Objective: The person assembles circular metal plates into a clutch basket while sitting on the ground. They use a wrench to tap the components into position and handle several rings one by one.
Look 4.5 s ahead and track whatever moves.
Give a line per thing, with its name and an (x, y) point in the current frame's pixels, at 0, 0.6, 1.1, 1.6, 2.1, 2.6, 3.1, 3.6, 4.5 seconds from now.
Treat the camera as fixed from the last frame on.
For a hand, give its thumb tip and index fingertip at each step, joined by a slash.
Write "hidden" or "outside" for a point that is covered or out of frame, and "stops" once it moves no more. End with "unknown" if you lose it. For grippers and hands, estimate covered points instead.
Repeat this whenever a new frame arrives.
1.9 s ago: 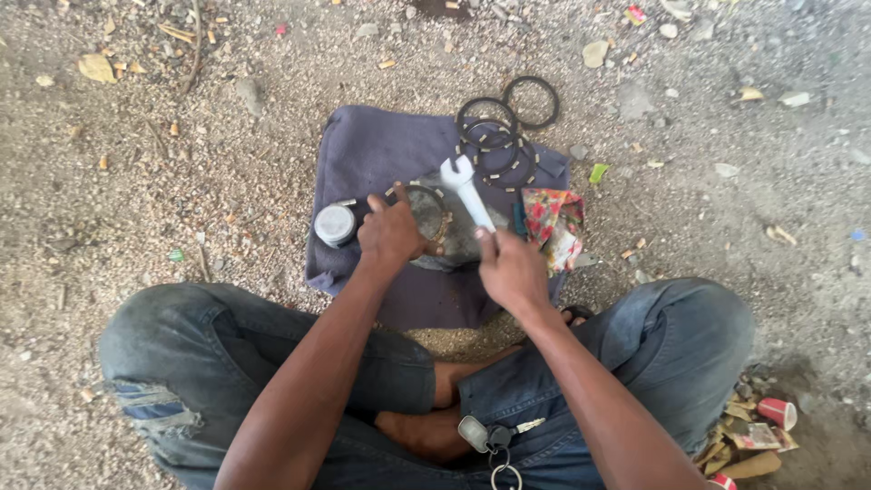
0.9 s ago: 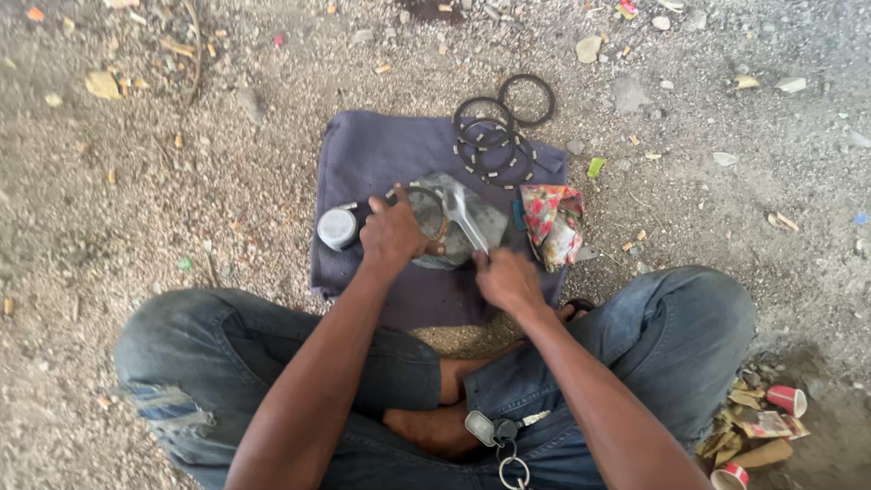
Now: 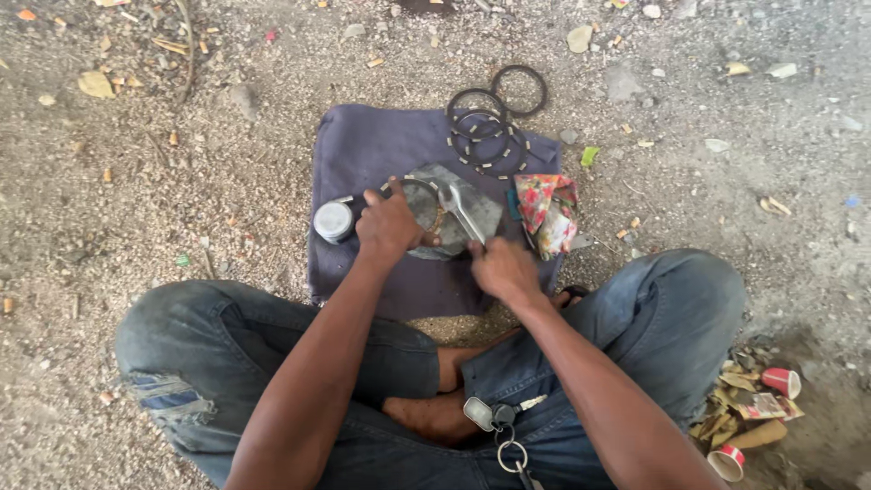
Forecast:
silver open-ended wrench: (465, 223) (466, 223) (476, 195) (470, 209) (467, 227) (473, 212) (471, 199) (469, 212) (475, 204)
right hand: (472, 240)/(487, 253) (474, 240)/(489, 255) (480, 221)/(485, 239) (476, 229)/(487, 246) (474, 242)/(483, 252) (477, 235)/(484, 251) stops

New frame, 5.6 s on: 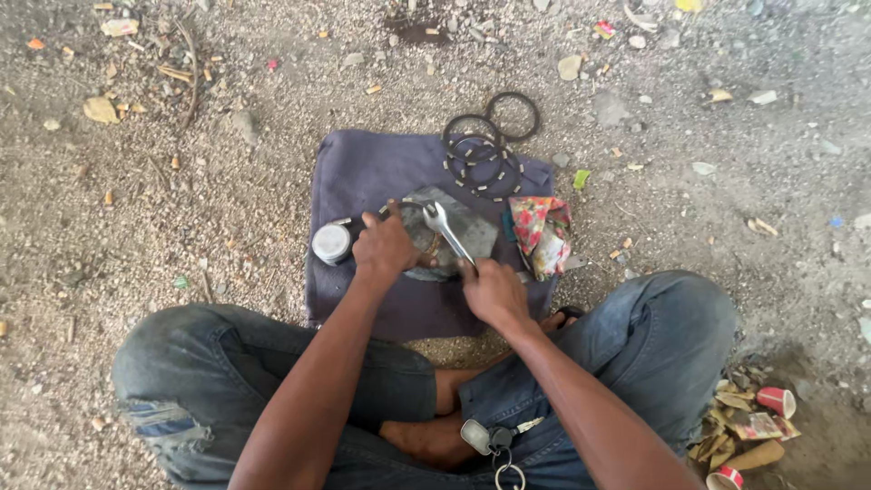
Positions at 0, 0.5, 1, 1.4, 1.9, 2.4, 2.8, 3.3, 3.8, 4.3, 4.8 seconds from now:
silver open-ended wrench: (456, 245) (471, 234) (482, 215) (468, 234) (469, 229) (459, 251) (469, 236) (463, 251) (468, 242) stops
right hand: (464, 263)/(472, 272) (475, 261)/(478, 276) (483, 239)/(490, 258) (471, 253)/(481, 270) (474, 253)/(482, 267) (463, 266)/(477, 275) (474, 256)/(481, 263) (466, 265)/(481, 276) (469, 262)/(482, 278) (474, 257)/(485, 267) (476, 258)/(488, 274)

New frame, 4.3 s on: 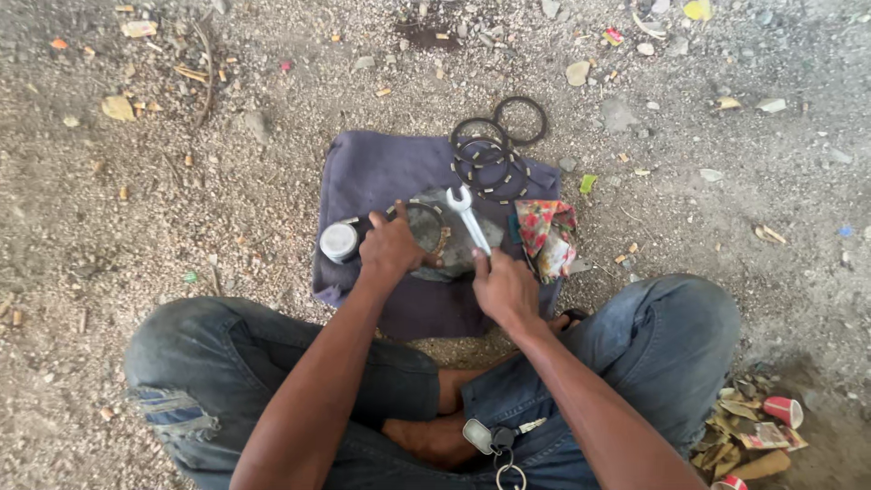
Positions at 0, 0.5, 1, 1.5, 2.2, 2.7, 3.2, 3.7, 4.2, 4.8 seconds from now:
silver open-ended wrench: (475, 231) (476, 238) (497, 213) (489, 217) (486, 213) (484, 204) (478, 219) (483, 212) (484, 201) (478, 225)
round metal clutch basket with tabbed plates: (414, 234) (415, 236) (424, 221) (427, 215) (417, 207) stops
left hand: (442, 267)/(392, 199) (442, 269)/(392, 199) (428, 263)/(415, 191) (433, 237)/(411, 175) (409, 175)/(410, 190) (408, 175)/(409, 187) (408, 175)/(406, 188) (410, 174)/(408, 190) stops
right hand: (479, 255)/(490, 266) (481, 257)/(493, 273) (510, 224)/(512, 223) (494, 239)/(500, 228) (493, 227)/(512, 238) (491, 216)/(510, 236) (489, 230)/(514, 252) (492, 225)/(500, 241) (491, 214)/(509, 240) (488, 237)/(506, 252)

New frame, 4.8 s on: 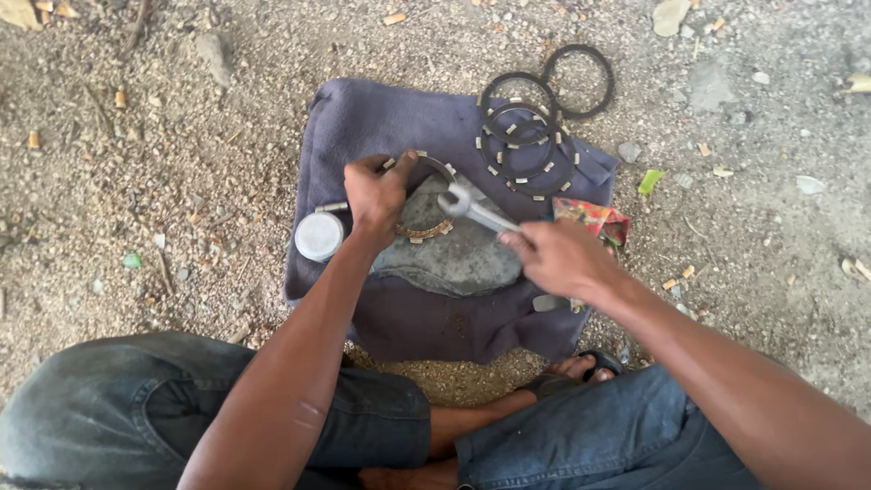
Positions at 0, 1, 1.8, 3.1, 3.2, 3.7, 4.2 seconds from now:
silver open-ended wrench: (495, 222) (508, 192) (500, 201) (496, 198) (495, 224) (514, 188) (501, 205)
right hand: (507, 242)/(526, 258) (517, 211)/(536, 243) (511, 224)/(524, 245) (504, 218)/(527, 245) (505, 243)/(526, 262) (518, 204)/(528, 234) (517, 229)/(533, 251)

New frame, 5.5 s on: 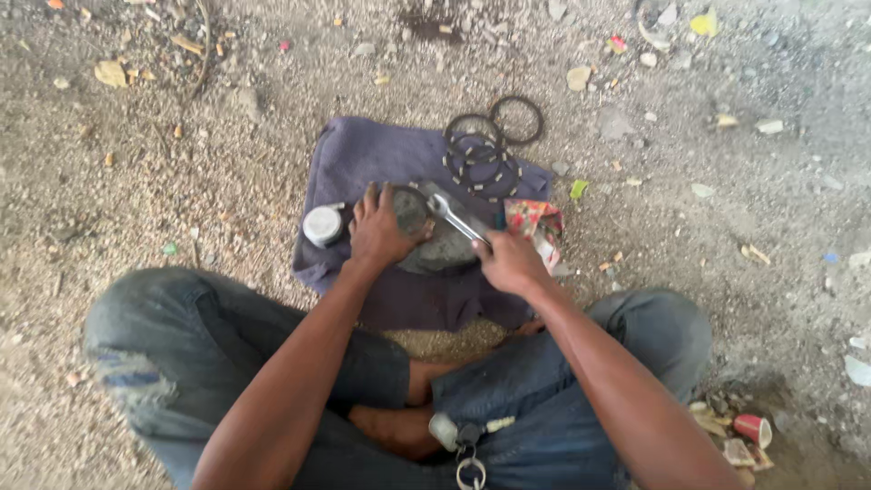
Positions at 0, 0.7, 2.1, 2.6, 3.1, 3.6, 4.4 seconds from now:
silver open-ended wrench: (464, 227) (460, 235) (463, 224) (462, 234) (482, 201) (462, 226) (469, 212)
right hand: (475, 243)/(485, 249) (467, 244)/(473, 249) (470, 239)/(478, 252) (467, 248)/(478, 261) (484, 223)/(490, 242) (469, 240)/(483, 254) (473, 234)/(476, 245)

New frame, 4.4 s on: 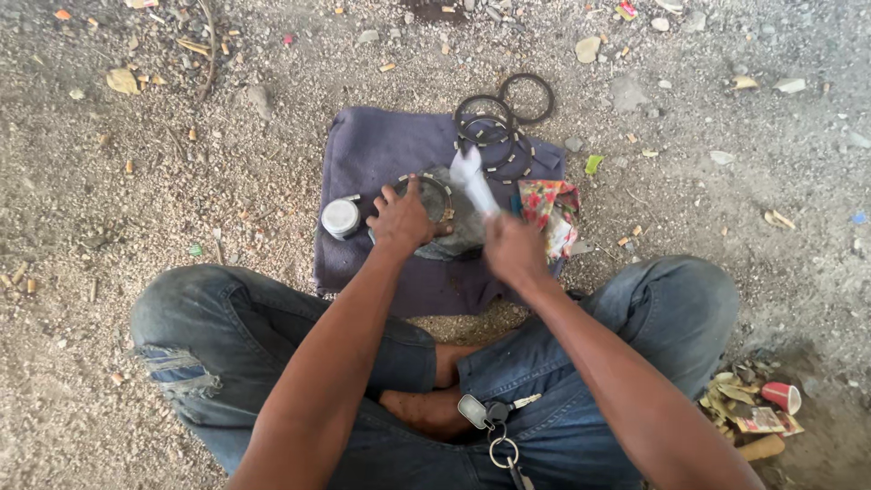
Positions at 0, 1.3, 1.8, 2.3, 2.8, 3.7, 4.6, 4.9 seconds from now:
silver open-ended wrench: (483, 199) (469, 221) (480, 202) (474, 197) (488, 202) stops
right hand: (489, 219)/(492, 232) (474, 234)/(488, 248) (485, 223)/(489, 240) (482, 221)/(492, 244) (489, 228)/(494, 212) (477, 248)/(487, 236) (484, 255)/(487, 250) (485, 256)/(493, 243)

